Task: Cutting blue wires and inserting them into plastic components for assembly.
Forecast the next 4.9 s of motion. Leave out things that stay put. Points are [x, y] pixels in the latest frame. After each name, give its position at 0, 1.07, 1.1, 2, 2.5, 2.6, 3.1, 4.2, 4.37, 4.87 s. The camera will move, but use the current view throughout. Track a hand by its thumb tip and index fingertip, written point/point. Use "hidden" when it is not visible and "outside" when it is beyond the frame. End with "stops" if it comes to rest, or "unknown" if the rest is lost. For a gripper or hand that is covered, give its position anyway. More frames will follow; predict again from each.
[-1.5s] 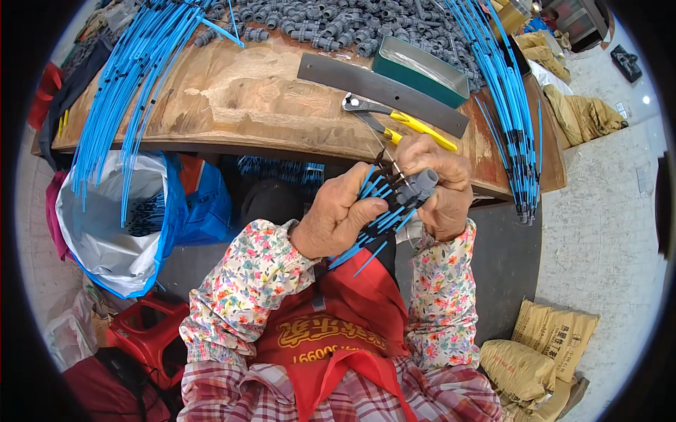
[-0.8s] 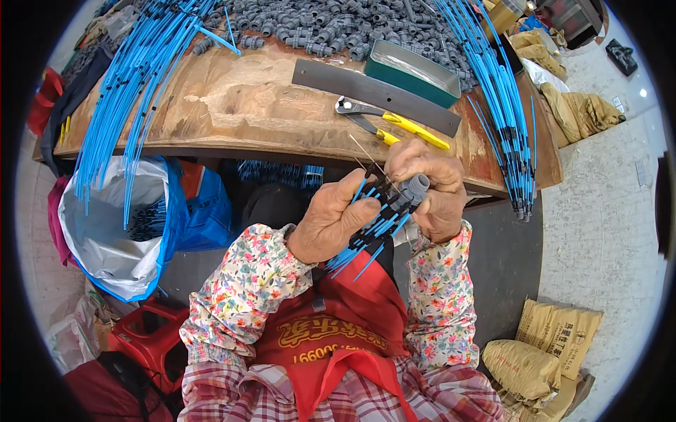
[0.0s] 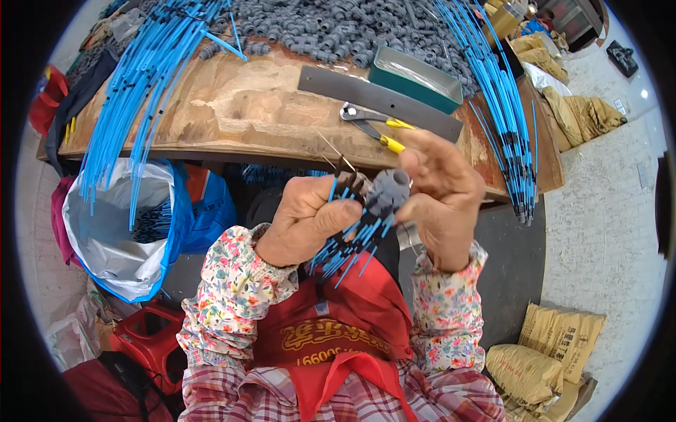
bundle of blue ribs with gray plastic hub and tie wire: [364, 216] [378, 203] [377, 203] [360, 211] [358, 205] [360, 205] [359, 214] [361, 225] [367, 223] [366, 241]
left hand: [361, 209]/[370, 217] [369, 204]/[365, 179] [368, 203]/[365, 178] [356, 210]/[358, 198] [353, 203]/[352, 194] [353, 205]/[352, 192] [355, 212]/[353, 197] [360, 218]/[364, 199] [363, 222]/[365, 200] [364, 242]/[362, 233]
right hand: [396, 210]/[396, 156] [395, 198]/[404, 163] [394, 198]/[404, 163] [373, 218]/[368, 175] [365, 196]/[378, 163] [366, 195]/[376, 165] [366, 205]/[370, 171] [369, 222]/[370, 185] [371, 224]/[372, 184] [373, 247]/[380, 205]

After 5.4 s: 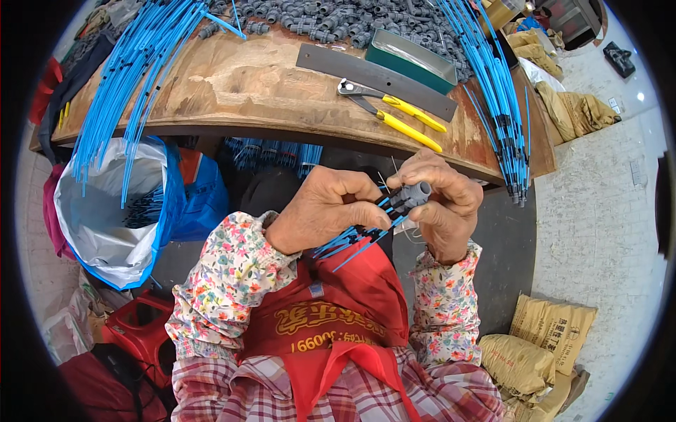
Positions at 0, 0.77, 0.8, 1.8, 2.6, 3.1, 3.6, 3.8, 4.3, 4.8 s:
bundle of blue ribs with gray plastic hub and tie wire: [386, 213] [404, 201] [406, 200] [362, 175] [264, 163] [241, 182] [243, 195] [248, 200] [235, 188] [235, 188]
left hand: [385, 221]/[375, 214] [384, 206]/[383, 202] [386, 205]/[385, 201] [357, 168]/[357, 153] [260, 156]/[273, 153] [216, 154]/[241, 157] [232, 181]/[245, 174] [231, 182]/[246, 175] [204, 172]/[241, 171] [209, 174]/[244, 171]
right hand: [404, 222]/[403, 178] [445, 208]/[432, 167] [447, 207]/[434, 166] [372, 153]/[387, 133] [244, 186]/[274, 131] [267, 212]/[257, 179] [269, 220]/[260, 197] [270, 210]/[266, 185] [254, 208]/[248, 182] [255, 205]/[247, 182]

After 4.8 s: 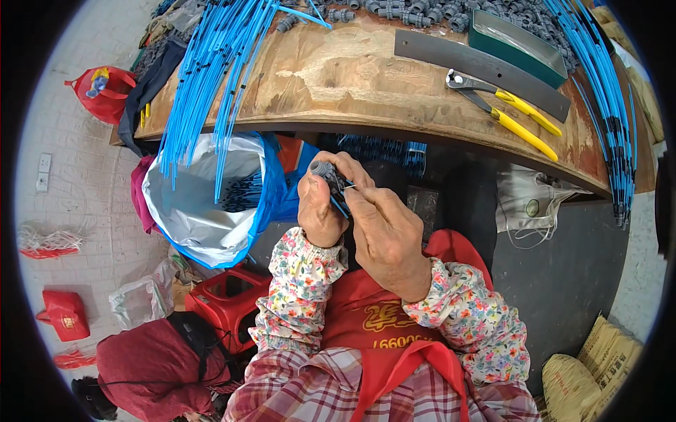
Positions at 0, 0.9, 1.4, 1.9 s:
bundle of blue ribs with gray plastic hub and tie wire: [337, 192] [362, 209] [367, 205] [393, 204]
left hand: [308, 179]/[348, 173] [361, 198]/[364, 176] [367, 198]/[372, 176] [397, 190]/[391, 160]
right hand: [359, 209]/[350, 187] [376, 199]/[382, 193] [385, 194]/[388, 187] [417, 192]/[423, 185]

